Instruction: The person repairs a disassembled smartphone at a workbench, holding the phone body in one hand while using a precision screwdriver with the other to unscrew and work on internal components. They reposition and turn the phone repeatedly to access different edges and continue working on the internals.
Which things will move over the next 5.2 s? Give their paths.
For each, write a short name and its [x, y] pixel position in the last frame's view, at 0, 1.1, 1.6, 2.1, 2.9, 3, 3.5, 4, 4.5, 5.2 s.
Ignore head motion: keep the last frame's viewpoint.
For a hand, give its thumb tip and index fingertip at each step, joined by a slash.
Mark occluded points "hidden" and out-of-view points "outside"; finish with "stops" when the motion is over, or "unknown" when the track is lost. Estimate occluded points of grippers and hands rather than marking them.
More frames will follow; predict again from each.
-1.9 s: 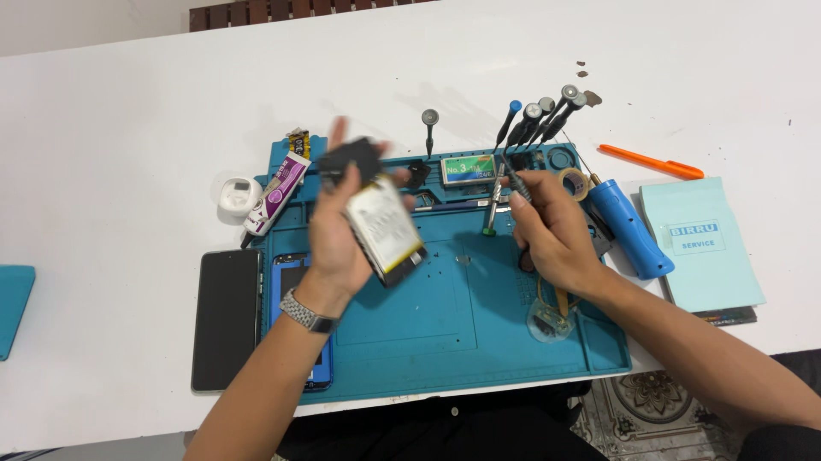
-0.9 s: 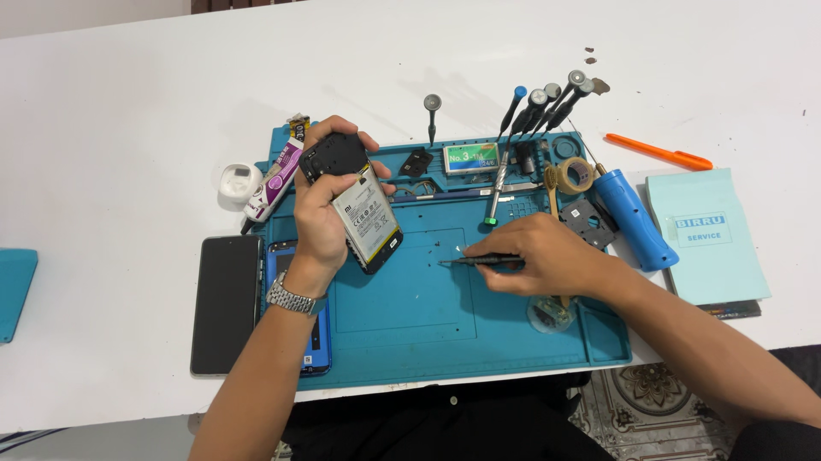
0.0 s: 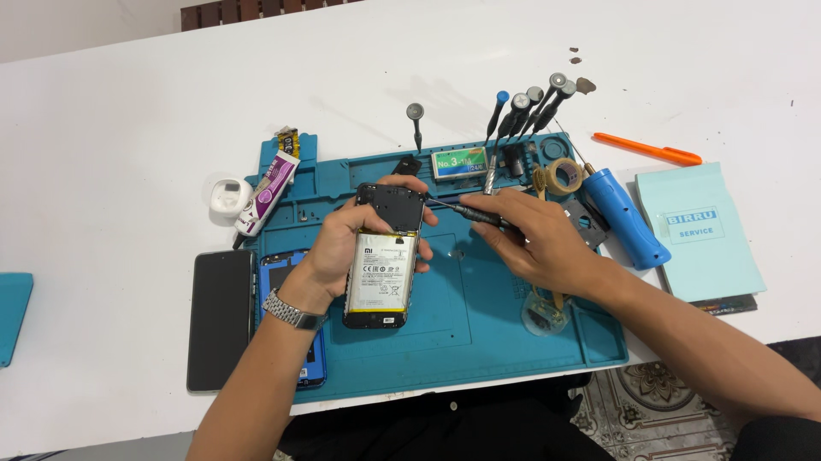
dark gray precision screwdriver: [482, 216] [482, 219] [486, 220] [488, 215] [490, 215] [490, 216] [491, 217] [490, 220] [491, 223] [496, 226]
left hand: [383, 222]/[424, 186] [387, 223]/[432, 188] [388, 222]/[430, 188] [375, 213]/[433, 187] [378, 213]/[431, 188] [380, 213]/[431, 187] [382, 214]/[431, 188] [390, 227]/[425, 173] [394, 231]/[433, 193] [406, 238]/[441, 193]

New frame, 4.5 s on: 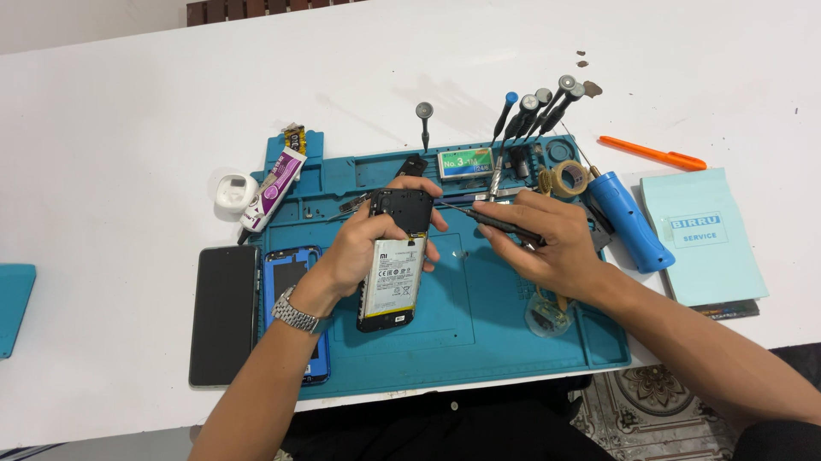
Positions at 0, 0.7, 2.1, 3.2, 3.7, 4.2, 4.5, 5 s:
opened smartphone body with exposed battery: [394, 259] [399, 264] [403, 273] [403, 277] [403, 274] [404, 277] [402, 277] [395, 278]
left hand: [399, 230]/[438, 193] [410, 237]/[446, 193] [426, 250]/[448, 201] [430, 245]/[458, 201] [433, 241]/[453, 189] [408, 213]/[455, 195] [403, 210]/[454, 194] [384, 223]/[447, 195]
right hand: [489, 233]/[480, 206] [488, 235]/[479, 207] [489, 220]/[489, 207] [493, 222]/[486, 206] [484, 238]/[481, 204] [482, 241]/[476, 214] [485, 227]/[478, 213] [481, 231]/[476, 223]

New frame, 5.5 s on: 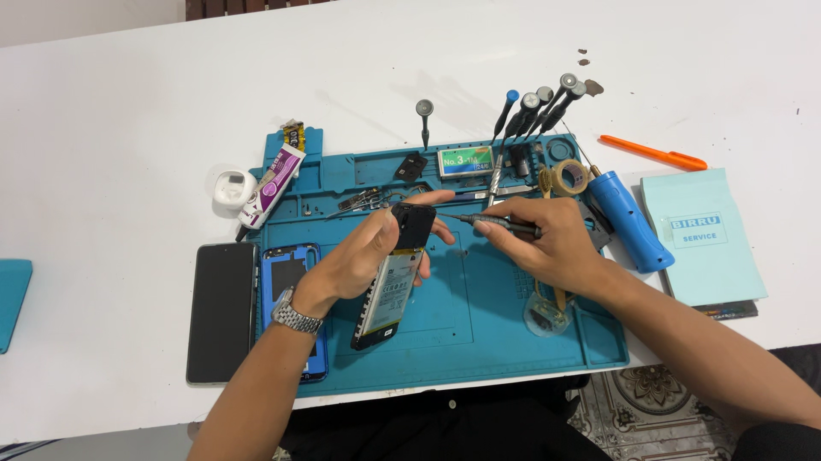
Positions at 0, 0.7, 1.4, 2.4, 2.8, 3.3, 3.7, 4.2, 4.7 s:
opened smartphone body with exposed battery: [393, 277] [381, 241] [388, 259] [391, 265] stops
dark gray precision screwdriver: [496, 223] [478, 262] [504, 232] [501, 242] [501, 243] [495, 244] [487, 247] stops
left hand: [388, 224]/[452, 195] [354, 159]/[420, 161] [415, 210]/[431, 212] [428, 224]/[435, 230] [425, 219]/[427, 232] [413, 217]/[415, 238] [420, 213]/[423, 233] [421, 213]/[427, 231] [427, 217]/[428, 233]
right hand: [484, 230]/[484, 220] [467, 280]/[462, 263] [495, 244]/[491, 214] [490, 260]/[489, 224] [490, 259]/[489, 224] [486, 258]/[485, 224] [478, 261]/[474, 229] [480, 260]/[478, 229] [483, 261]/[483, 228]

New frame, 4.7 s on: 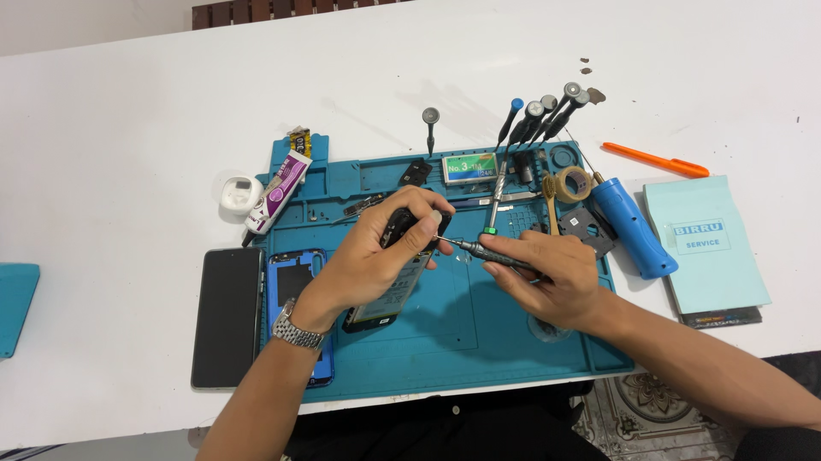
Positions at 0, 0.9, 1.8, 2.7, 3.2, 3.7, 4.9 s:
left hand: [432, 223]/[433, 239] [432, 223]/[432, 240] [435, 225]/[433, 241] [383, 190]/[451, 219] [404, 192]/[456, 233] [412, 198]/[461, 236] [413, 199]/[461, 240]

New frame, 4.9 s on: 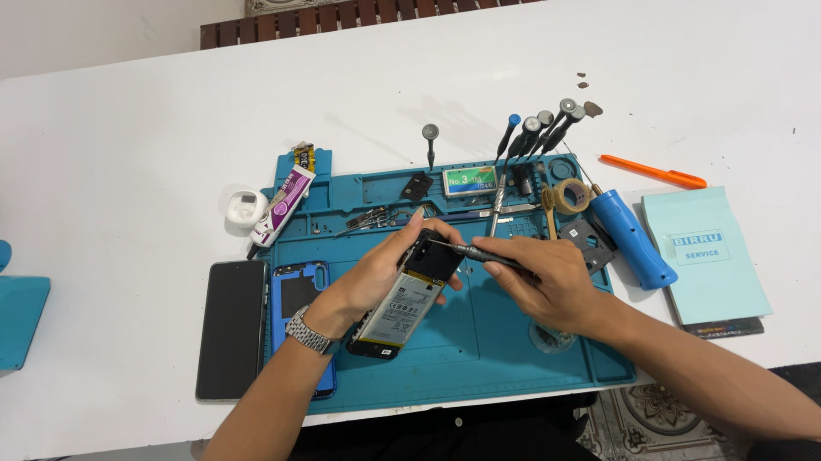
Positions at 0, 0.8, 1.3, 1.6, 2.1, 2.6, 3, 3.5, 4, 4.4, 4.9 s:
left hand: [415, 212]/[462, 251] [416, 214]/[461, 246] [416, 217]/[462, 249] [416, 218]/[460, 249] [431, 234]/[458, 250] [419, 224]/[440, 250] [422, 224]/[452, 234] [430, 232]/[454, 236] [436, 234]/[452, 223] [441, 242]/[452, 220] [442, 242]/[455, 222]

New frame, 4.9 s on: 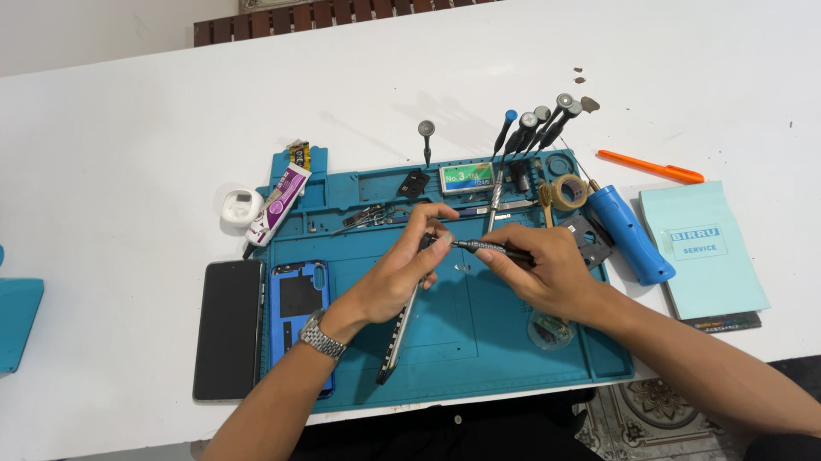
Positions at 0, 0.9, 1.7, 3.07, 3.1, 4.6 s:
opened smartphone body with exposed battery: [405, 309] [364, 271] [385, 295] stops
dark gray precision screwdriver: [494, 250] [479, 264] [501, 236] [505, 227] stops
left hand: [440, 240]/[452, 219] [326, 181]/[357, 203] [411, 235]/[443, 214] [406, 233]/[446, 199] stops
right hand: [482, 256]/[480, 248] [473, 279]/[469, 258] [489, 247]/[490, 221] [493, 236]/[494, 211] stops

